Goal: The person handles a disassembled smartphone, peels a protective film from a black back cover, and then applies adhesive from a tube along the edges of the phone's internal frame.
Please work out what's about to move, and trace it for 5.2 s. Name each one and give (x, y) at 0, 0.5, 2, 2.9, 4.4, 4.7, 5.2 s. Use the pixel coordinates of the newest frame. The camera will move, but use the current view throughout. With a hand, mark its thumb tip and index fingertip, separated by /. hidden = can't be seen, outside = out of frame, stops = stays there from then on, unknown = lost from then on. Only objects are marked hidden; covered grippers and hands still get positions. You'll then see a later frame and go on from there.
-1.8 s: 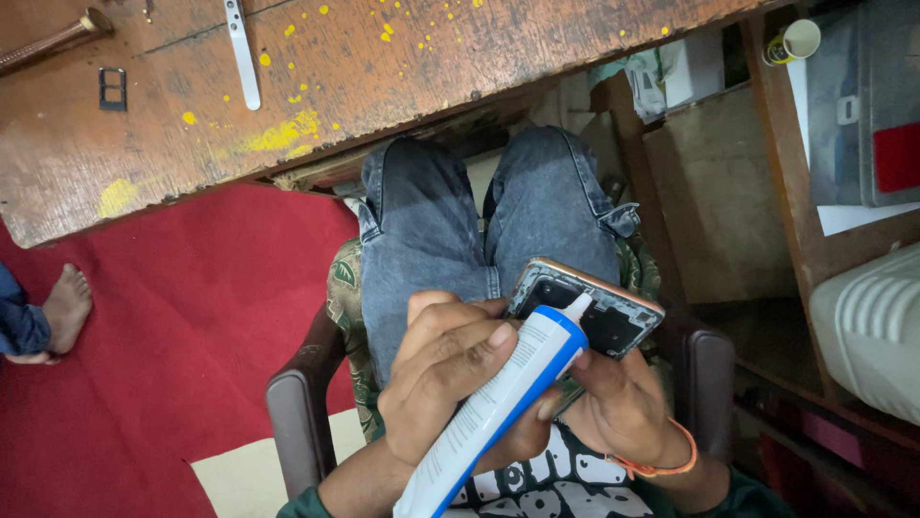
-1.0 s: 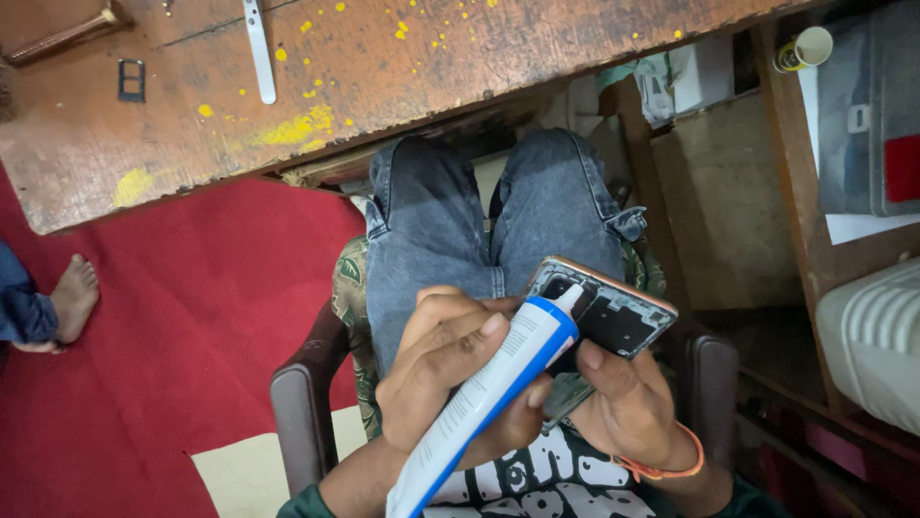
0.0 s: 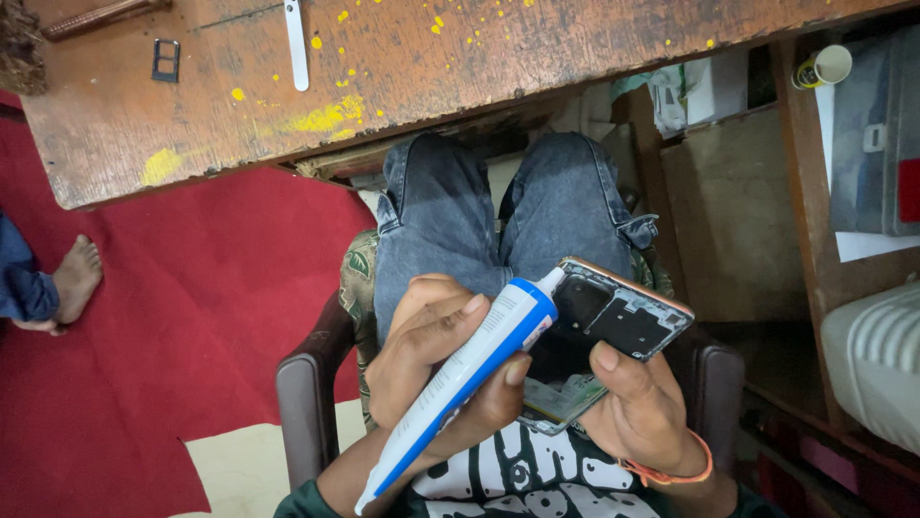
white and blue adhesive tube: (464, 386) (459, 385) (468, 391) (480, 394) (491, 397) stops
smartphone with back cover removed: (595, 340) (596, 338) (612, 328) (639, 311) (681, 296) (686, 293) (697, 288)
left hand: (527, 339)/(481, 302) (520, 337)/(478, 304) (528, 346)/(486, 319) (536, 349)/(497, 327) (545, 354)/(511, 334) (546, 356)/(512, 335) (547, 364)/(513, 341)
right hand: (607, 350)/(565, 298) (615, 346)/(576, 292) (631, 327)/(572, 281) (665, 318)/(604, 258) (728, 296)/(652, 233) (735, 296)/(665, 238) (753, 294)/(680, 241)

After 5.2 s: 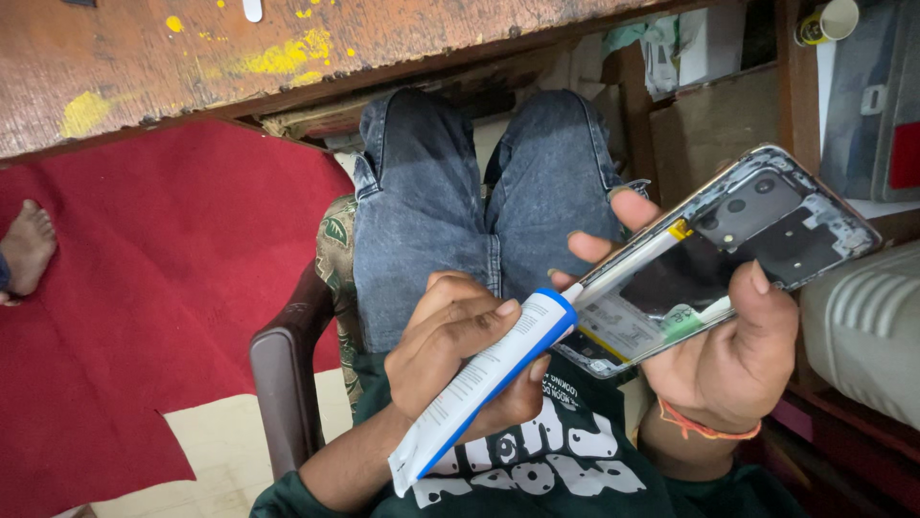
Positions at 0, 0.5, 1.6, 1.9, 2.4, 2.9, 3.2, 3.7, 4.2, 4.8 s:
smartphone with back cover removed: (703, 263) (717, 259) (723, 260) (735, 254) (733, 259) (740, 257) (748, 254) (755, 248) (764, 245) (774, 241)
right hand: (762, 270)/(688, 212) (782, 270)/(716, 202) (785, 272)/(719, 204) (801, 266)/(723, 208) (792, 271)/(729, 208) (802, 270)/(735, 209) (809, 268)/(740, 209) (829, 267)/(761, 200) (849, 265)/(781, 205) (870, 268)/(798, 201)

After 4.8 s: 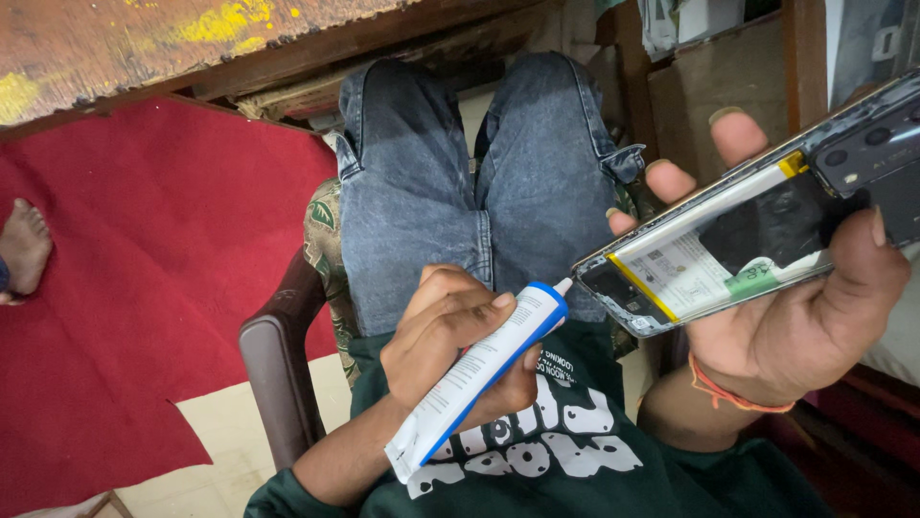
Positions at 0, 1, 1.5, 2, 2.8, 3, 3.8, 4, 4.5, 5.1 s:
white and blue adhesive tube: (477, 373) (491, 384) (502, 389) (485, 378) (502, 389) (506, 390) (511, 395) (510, 392) (523, 401) (530, 399)
smartphone with back cover removed: (776, 207) (769, 198) (772, 197) (767, 198) (760, 194) (764, 194) (765, 196) (766, 196) (764, 195) (760, 189)
left hand: (530, 319)/(507, 306) (541, 334)/(523, 314) (554, 335)/(535, 322) (534, 325)/(517, 311) (554, 338)/(539, 318) (557, 344)/(542, 319) (564, 351)/(550, 327) (564, 346)/(548, 324) (570, 359)/(561, 331) (585, 356)/(571, 330)
right hand: (885, 232)/(802, 161) (863, 222)/(800, 153) (864, 220)/(799, 154) (857, 220)/(791, 152) (850, 216)/(774, 150) (852, 217)/(776, 151) (850, 215)/(776, 149) (849, 217)/(773, 154) (847, 215)/(770, 152) (834, 203)/(764, 147)

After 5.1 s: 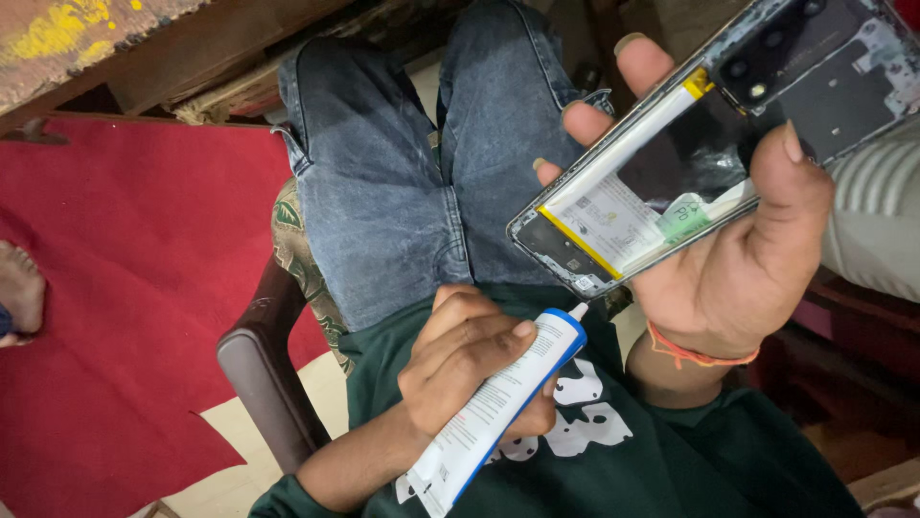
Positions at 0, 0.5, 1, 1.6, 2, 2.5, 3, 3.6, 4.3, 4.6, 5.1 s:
white and blue adhesive tube: (497, 404) (492, 400) (489, 398) (486, 394) stops
smartphone with back cover removed: (713, 140) (691, 136) (647, 150) (627, 159) (612, 164) (611, 162) (621, 155) (613, 154) (572, 187) (586, 171) (574, 192)
left hand: (554, 346)/(528, 328) (548, 343)/(524, 323) (549, 341)/(521, 321) (540, 330)/(516, 315) (546, 322)/(513, 313) (544, 327)/(515, 312) (541, 324)/(512, 315) (544, 323)/(516, 312) (545, 312)/(512, 303) (537, 326)/(507, 315) (538, 318)/(508, 310)
right hand: (798, 144)/(710, 91) (800, 132)/(682, 67) (830, 136)/(661, 58) (799, 147)/(627, 75) (782, 150)/(602, 91) (789, 141)/(604, 85) (786, 143)/(616, 79) (782, 140)/(603, 80) (739, 149)/(551, 113) (762, 139)/(571, 94) (742, 152)/(552, 118)

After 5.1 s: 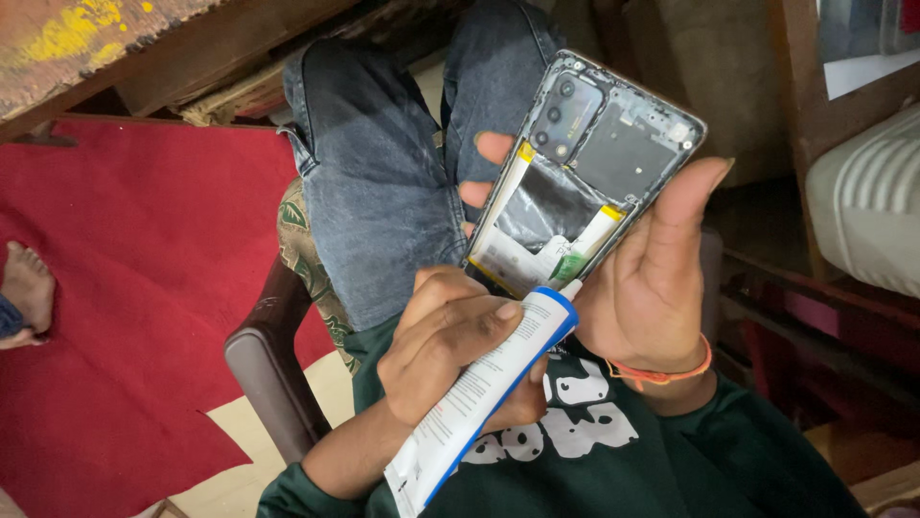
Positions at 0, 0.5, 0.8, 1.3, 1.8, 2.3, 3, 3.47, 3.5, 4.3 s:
white and blue adhesive tube: (482, 393) (480, 389) (479, 390) (471, 387) (473, 387) (477, 394) (465, 392) (465, 388) (464, 388) (456, 384)
smartphone with back cover removed: (574, 191) (549, 209) (542, 216) (531, 222) (530, 221) (550, 202) (524, 229) (514, 235) (514, 235) (503, 244)
left hand: (537, 319)/(505, 312) (537, 317)/(507, 302) (546, 316)/(506, 299) (536, 307)/(498, 293) (536, 303)/(500, 289) (533, 318)/(502, 305) (526, 305)/(490, 297) (530, 306)/(488, 292) (529, 306)/(488, 291) (516, 297)/(474, 286)
right hand: (744, 152)/(552, 117) (704, 168)/(525, 135) (691, 179)/(512, 152) (669, 190)/(501, 172) (666, 186)/(498, 167) (705, 162)/(527, 130) (658, 192)/(490, 175) (642, 192)/(485, 193) (643, 192)/(485, 193) (621, 200)/(473, 198)

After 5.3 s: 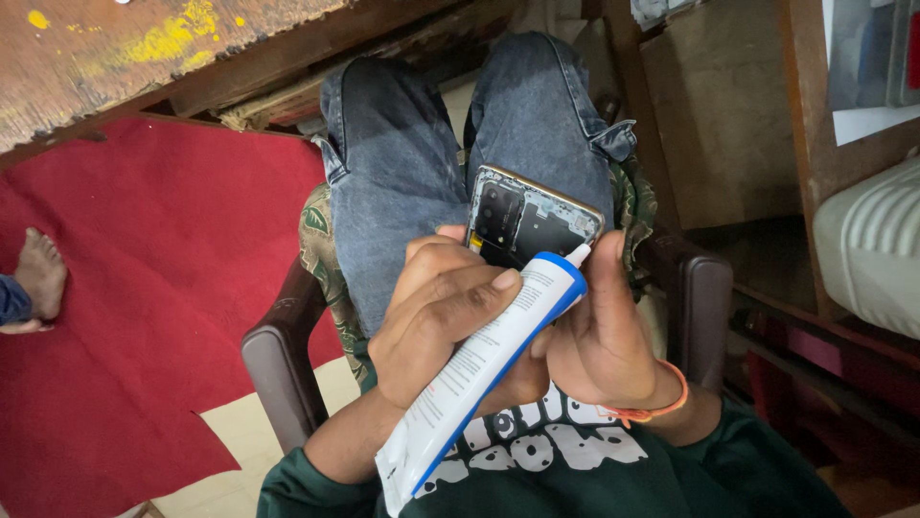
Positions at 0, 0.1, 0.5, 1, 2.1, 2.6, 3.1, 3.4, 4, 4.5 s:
white and blue adhesive tube: (480, 374) (480, 374) (482, 376) (475, 375) (459, 366) (448, 369) (428, 353) (447, 371) (418, 363) (406, 358)
smartphone with back cover removed: (523, 253) (523, 254) (523, 255) (518, 256) (520, 279) (513, 287) (525, 295) stops
left hand: (543, 296)/(508, 279) (546, 295)/(507, 277) (544, 297)/(509, 281) (546, 300)/(498, 281) (519, 288)/(478, 281) (504, 293)/(463, 283) (482, 287)/(439, 272) (504, 306)/(459, 294) (469, 292)/(427, 281) (455, 279)/(415, 278)
right hand: (622, 246)/(541, 268) (620, 247)/(542, 276) (617, 234)/(537, 276) (610, 247)/(539, 295) (611, 251)/(539, 280) (606, 246)/(528, 267) (617, 255)/(519, 245) (614, 256)/(530, 264) (612, 260)/(514, 245) (613, 257)/(510, 244)

